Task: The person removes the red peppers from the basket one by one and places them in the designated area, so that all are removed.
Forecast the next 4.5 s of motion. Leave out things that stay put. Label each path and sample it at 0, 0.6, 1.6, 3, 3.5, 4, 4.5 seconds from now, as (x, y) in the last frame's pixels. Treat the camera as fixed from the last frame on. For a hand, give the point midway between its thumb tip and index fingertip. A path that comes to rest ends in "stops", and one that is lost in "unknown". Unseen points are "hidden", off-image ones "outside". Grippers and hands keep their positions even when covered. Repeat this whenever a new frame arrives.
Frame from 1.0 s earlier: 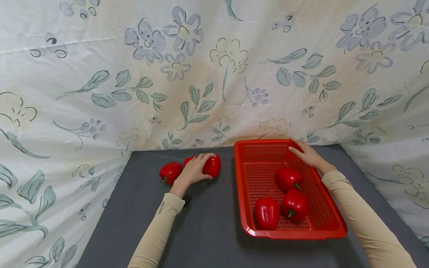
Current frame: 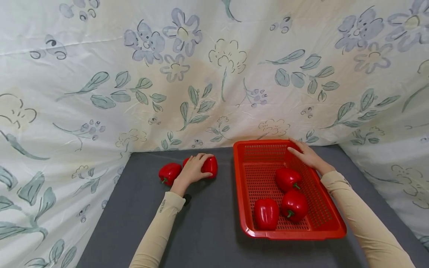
left hand: (213, 165) (214, 163) (239, 156) (274, 192) (274, 206) (272, 214) (270, 213)

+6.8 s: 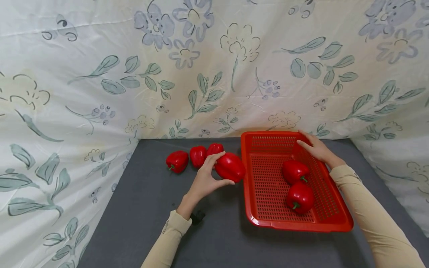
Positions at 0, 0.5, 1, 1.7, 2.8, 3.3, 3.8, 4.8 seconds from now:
red bell pepper: (230, 167) (214, 172) (198, 178) (176, 179) stops
left hand: (231, 167) (214, 172) (197, 177) (176, 177) (174, 176) (178, 172) (193, 165) (229, 160)

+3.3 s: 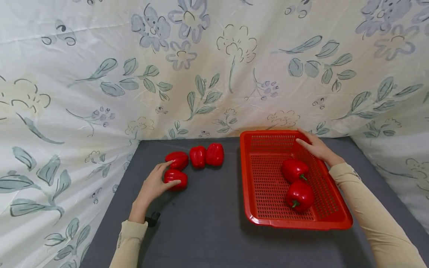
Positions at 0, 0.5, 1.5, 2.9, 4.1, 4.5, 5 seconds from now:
left hand: (177, 172) (191, 165) (227, 160) (279, 157) (298, 167) (299, 168) (302, 169)

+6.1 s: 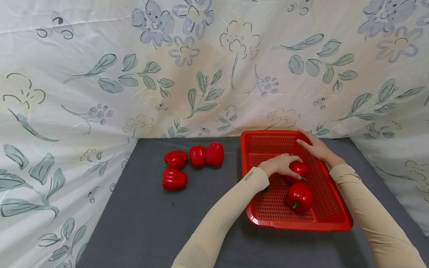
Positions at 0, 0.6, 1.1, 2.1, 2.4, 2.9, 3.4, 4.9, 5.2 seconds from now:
red bell pepper: (296, 171) (296, 167) (296, 165) (294, 164) (290, 161) (283, 158) (271, 158) (231, 161) (226, 162)
left hand: (304, 171) (304, 168) (302, 165) (299, 165) (295, 163) (287, 161) (274, 161) (231, 164) (226, 167)

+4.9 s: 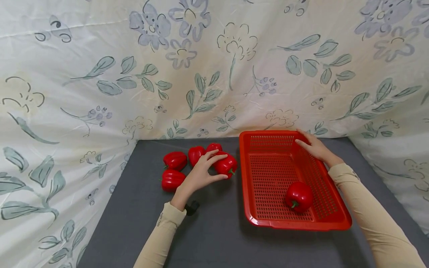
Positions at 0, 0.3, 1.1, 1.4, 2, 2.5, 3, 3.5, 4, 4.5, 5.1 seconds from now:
red bell pepper: (225, 165) (220, 166) (207, 173) (202, 174) (200, 180) (199, 188) stops
left hand: (228, 167) (223, 169) (209, 176) (205, 176) (203, 177) (207, 176) (222, 171) (238, 166) (255, 167) (269, 168) (291, 173)

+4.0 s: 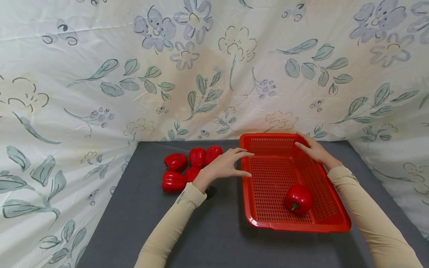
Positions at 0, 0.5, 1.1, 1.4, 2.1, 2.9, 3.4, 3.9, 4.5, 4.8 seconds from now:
left hand: (253, 166) (267, 168) (288, 172) (299, 176) (310, 188) (308, 196) (308, 200) (308, 199) (305, 194) (303, 192)

